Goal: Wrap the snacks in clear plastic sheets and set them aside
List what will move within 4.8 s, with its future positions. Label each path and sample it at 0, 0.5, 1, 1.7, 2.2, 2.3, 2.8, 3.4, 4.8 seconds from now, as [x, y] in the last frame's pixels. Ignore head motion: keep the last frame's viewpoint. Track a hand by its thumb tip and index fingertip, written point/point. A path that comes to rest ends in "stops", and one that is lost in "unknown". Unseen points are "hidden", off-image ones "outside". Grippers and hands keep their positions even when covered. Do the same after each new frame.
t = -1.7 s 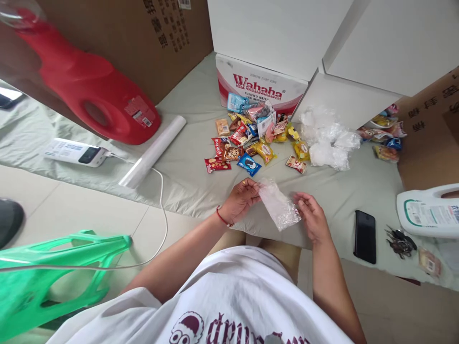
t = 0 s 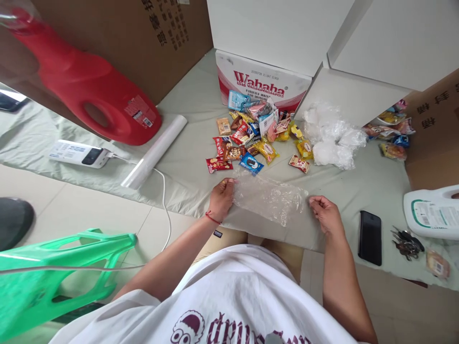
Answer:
clear plastic sheet: [271, 199] [268, 201] [264, 201] [260, 199] [266, 208] [266, 210] [266, 213] [263, 206] [263, 209]
blue cookie snack packet: [251, 163] [251, 163] [251, 163] [251, 163] [251, 163] [251, 163] [251, 163] [251, 163] [276, 165]
right hand: [309, 198]/[311, 199] [255, 182]/[254, 179] [255, 180]/[253, 177] [278, 228]/[267, 227] [267, 251]/[264, 250] [268, 249]/[267, 251] [301, 219]/[303, 204] [296, 189]/[298, 190] [267, 167]/[269, 161]

